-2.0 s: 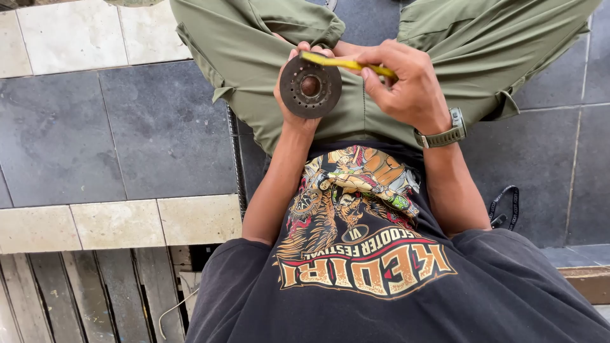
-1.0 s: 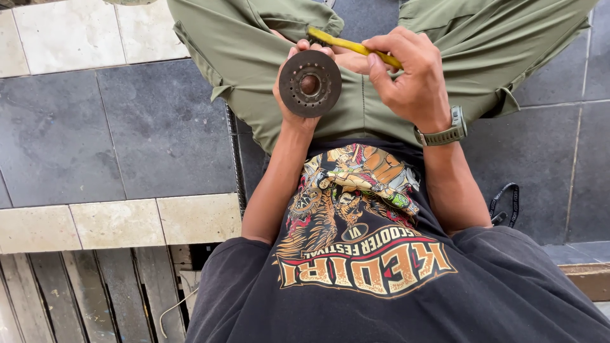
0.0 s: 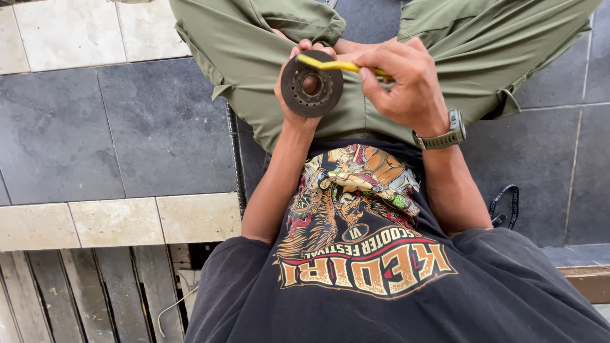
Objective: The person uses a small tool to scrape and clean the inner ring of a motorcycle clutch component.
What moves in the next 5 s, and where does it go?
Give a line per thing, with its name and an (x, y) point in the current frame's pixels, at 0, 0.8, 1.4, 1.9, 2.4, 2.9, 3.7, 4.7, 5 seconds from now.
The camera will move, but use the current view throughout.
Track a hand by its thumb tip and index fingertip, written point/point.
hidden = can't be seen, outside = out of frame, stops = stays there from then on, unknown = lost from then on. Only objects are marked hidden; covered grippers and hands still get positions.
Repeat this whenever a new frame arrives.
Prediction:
yellow-handled wire brush: (345, 66) (354, 51) (348, 52) (344, 64) (341, 72) (344, 65) (341, 67) stops
right hand: (364, 72)/(354, 64) (370, 62)/(364, 50) (364, 63)/(360, 50) (361, 67)/(356, 61) (361, 77)/(351, 67) (360, 71)/(355, 61) (356, 72)/(350, 62) stops

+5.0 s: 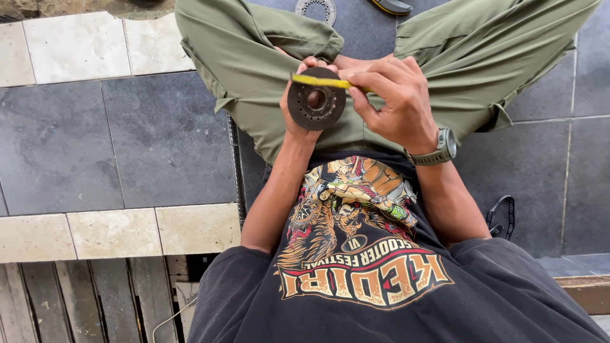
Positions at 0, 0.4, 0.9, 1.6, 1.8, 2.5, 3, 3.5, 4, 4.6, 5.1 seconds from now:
yellow-handled wire brush: (340, 84) (341, 80) (345, 93) (348, 92) (345, 81) (348, 85) (352, 85) (349, 90) (355, 81) (358, 76) (355, 84)
left hand: (300, 70)/(310, 62) (302, 70)/(313, 63) (301, 70)/(312, 62) (298, 70)/(310, 66) (305, 73)/(319, 67) (302, 70)/(316, 65) (301, 74)/(313, 68) (295, 70)/(308, 65) (299, 75)/(312, 67) (293, 77)/(308, 76) (290, 92)/(313, 65)
right hand: (353, 89)/(348, 79) (355, 86)/(352, 76) (361, 94)/(358, 88) (358, 90)/(356, 87) (355, 84)/(353, 77) (356, 84)/(353, 82) (360, 84)/(359, 81) (359, 90)/(357, 87) (363, 82)/(360, 79) (366, 78)/(365, 74) (361, 82)/(360, 83)

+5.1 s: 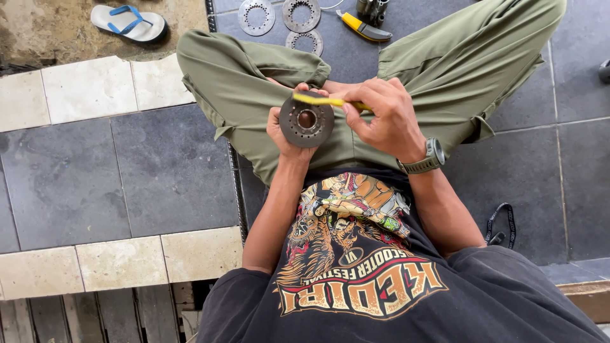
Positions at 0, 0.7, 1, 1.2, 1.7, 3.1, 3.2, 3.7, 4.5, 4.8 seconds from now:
yellow-handled wire brush: (337, 102) (342, 93) (340, 96) (334, 106) (347, 91) (349, 91) (349, 91) (341, 97) (347, 86) (343, 92)
left hand: (282, 113)/(302, 88) (286, 105)/(302, 89) (287, 102)/(300, 85) (287, 101)/(302, 85) (289, 101)/(303, 85) (286, 100)/(305, 85) (294, 96)/(310, 79) stops
right hand: (343, 100)/(341, 101) (349, 94)/(348, 92) (347, 97)/(345, 94) (340, 107)/(336, 102) (357, 90)/(354, 92) (354, 91)/(356, 87) (357, 94)/(360, 88) (347, 99)/(351, 94) (355, 90)/(359, 84) (348, 94)/(353, 88)

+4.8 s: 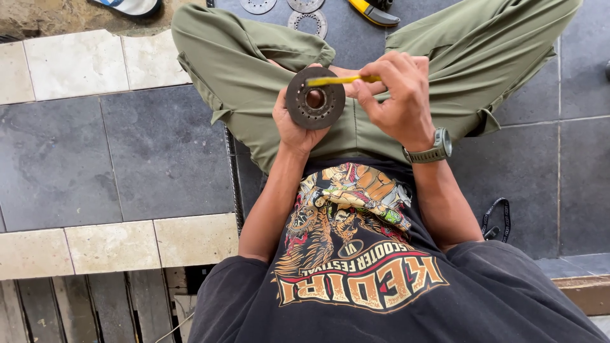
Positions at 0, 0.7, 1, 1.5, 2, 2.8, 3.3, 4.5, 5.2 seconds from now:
yellow-handled wire brush: (350, 80) (349, 79) (348, 81) (360, 69) (348, 83) (349, 83) (362, 72) (351, 82) (359, 77)
left hand: (293, 84)/(316, 67) (299, 89)/(310, 82) (299, 85)/(313, 80) (300, 87)/(311, 83) (298, 86)/(313, 77) (300, 86)/(314, 79) (298, 86)/(313, 79) (300, 88)/(316, 76) (300, 85)/(318, 77)
right hand: (355, 82)/(361, 76) (355, 82)/(362, 75) (355, 86)/(360, 76) (368, 74)/(371, 68) (353, 86)/(358, 79) (355, 86)/(359, 78) (370, 76)/(374, 69) (361, 84)/(367, 77) (370, 80)/(379, 75)

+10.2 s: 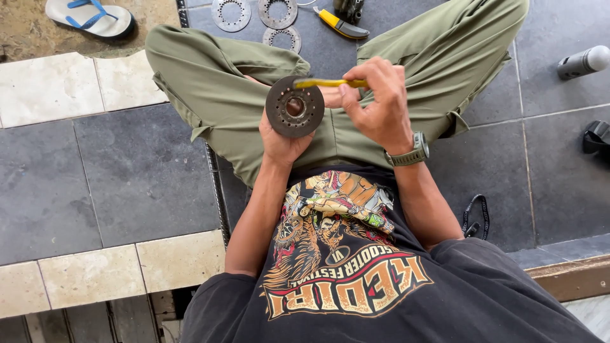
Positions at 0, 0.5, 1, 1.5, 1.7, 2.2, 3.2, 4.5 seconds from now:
yellow-handled wire brush: (335, 83) (332, 88) (341, 80) (330, 91) (343, 83) (336, 89) (342, 83) (327, 96)
left hand: (276, 95)/(294, 84) (276, 95)/(296, 83) (261, 100)/(277, 110) (269, 99)/(279, 114) (266, 102)/(279, 114) (269, 102)/(288, 105) (268, 94)/(292, 100) (270, 97)/(292, 100)
right hand: (344, 87)/(345, 80) (339, 93)/(342, 84) (346, 82)/(351, 76) (331, 93)/(339, 85) (344, 83)/(352, 78) (337, 90)/(348, 84) (340, 85)/(354, 78) (324, 97)/(335, 87)

